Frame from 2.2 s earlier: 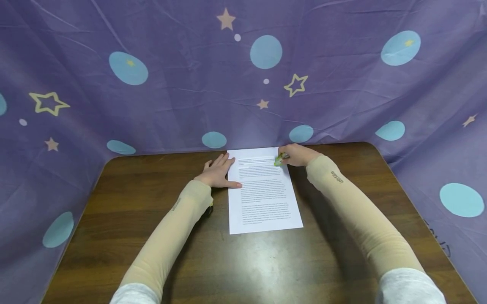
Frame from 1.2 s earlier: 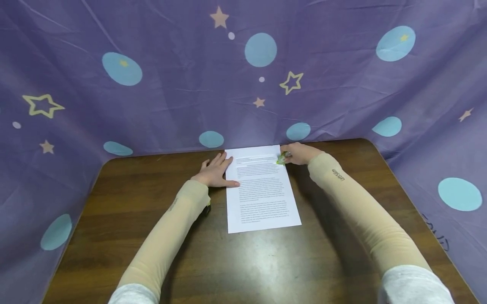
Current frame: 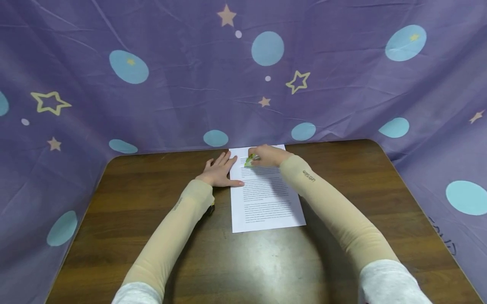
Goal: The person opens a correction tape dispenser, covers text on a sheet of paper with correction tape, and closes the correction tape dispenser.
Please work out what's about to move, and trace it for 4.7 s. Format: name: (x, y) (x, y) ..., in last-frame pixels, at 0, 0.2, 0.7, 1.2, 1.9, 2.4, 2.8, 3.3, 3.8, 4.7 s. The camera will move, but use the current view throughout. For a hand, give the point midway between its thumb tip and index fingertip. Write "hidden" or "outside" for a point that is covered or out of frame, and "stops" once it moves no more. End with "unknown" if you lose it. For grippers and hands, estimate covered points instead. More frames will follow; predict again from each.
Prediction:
green correction tape dispenser: (250, 160) (246, 161) (245, 162) (246, 162) (251, 161) (257, 161) (262, 161) (267, 160) (274, 160) (285, 159)
right hand: (244, 163) (240, 164) (240, 165) (241, 165) (247, 165) (253, 164) (258, 164) (264, 163) (270, 162) (282, 162)

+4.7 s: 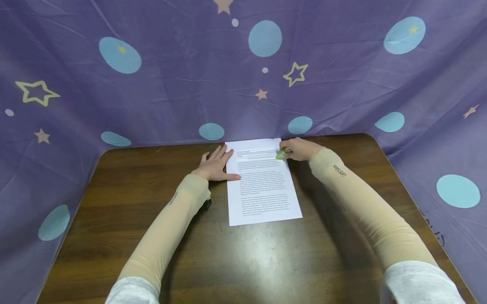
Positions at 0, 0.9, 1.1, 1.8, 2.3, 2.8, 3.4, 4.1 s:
green correction tape dispenser: (282, 154) (250, 157) (244, 157) (242, 158) (248, 158) (255, 158) (258, 156) (266, 151)
right hand: (279, 156) (244, 160) (239, 161) (238, 160) (245, 160) (252, 160) (254, 159) (260, 153)

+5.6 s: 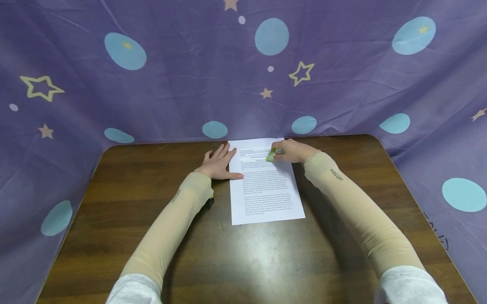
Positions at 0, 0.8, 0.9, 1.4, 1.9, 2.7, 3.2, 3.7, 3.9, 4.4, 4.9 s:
green correction tape dispenser: (272, 155) (270, 157) (269, 157) (270, 156) (268, 157) (260, 158) (255, 160) (253, 161) (253, 161) (258, 160) (261, 160)
right hand: (267, 157) (264, 160) (264, 160) (264, 159) (263, 161) (254, 162) (249, 164) (250, 164) (251, 164) (255, 164) (259, 163)

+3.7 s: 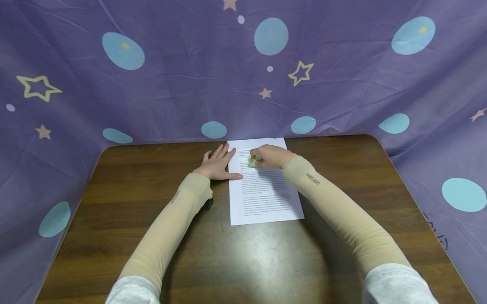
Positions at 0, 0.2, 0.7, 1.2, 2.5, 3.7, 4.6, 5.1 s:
green correction tape dispenser: (253, 161) (253, 161) (258, 160) (261, 160) (278, 160) (265, 158) (246, 162) (243, 163)
right hand: (249, 164) (250, 164) (255, 164) (258, 164) (276, 162) (262, 160) (240, 166) (241, 166)

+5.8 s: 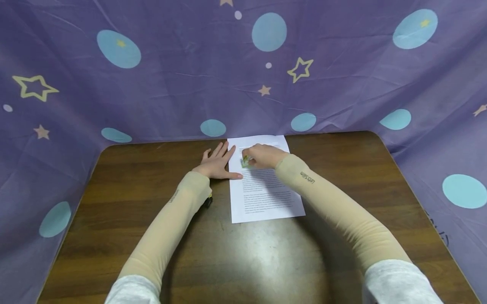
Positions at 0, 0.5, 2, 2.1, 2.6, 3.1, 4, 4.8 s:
green correction tape dispenser: (246, 161) (244, 161) (257, 160) (259, 160) (269, 159) (279, 159) hidden (281, 154)
right hand: (242, 163) (240, 164) (253, 163) (255, 163) (266, 161) (276, 160) unknown

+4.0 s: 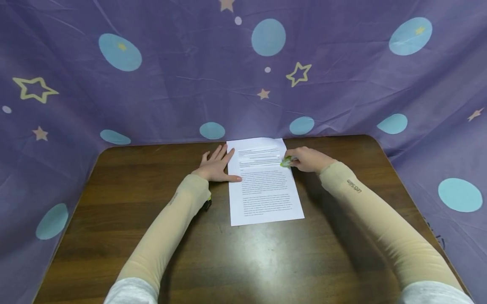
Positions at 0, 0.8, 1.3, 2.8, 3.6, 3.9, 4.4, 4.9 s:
green correction tape dispenser: hidden (279, 157) (257, 162) (249, 165) (249, 164) (246, 168) stops

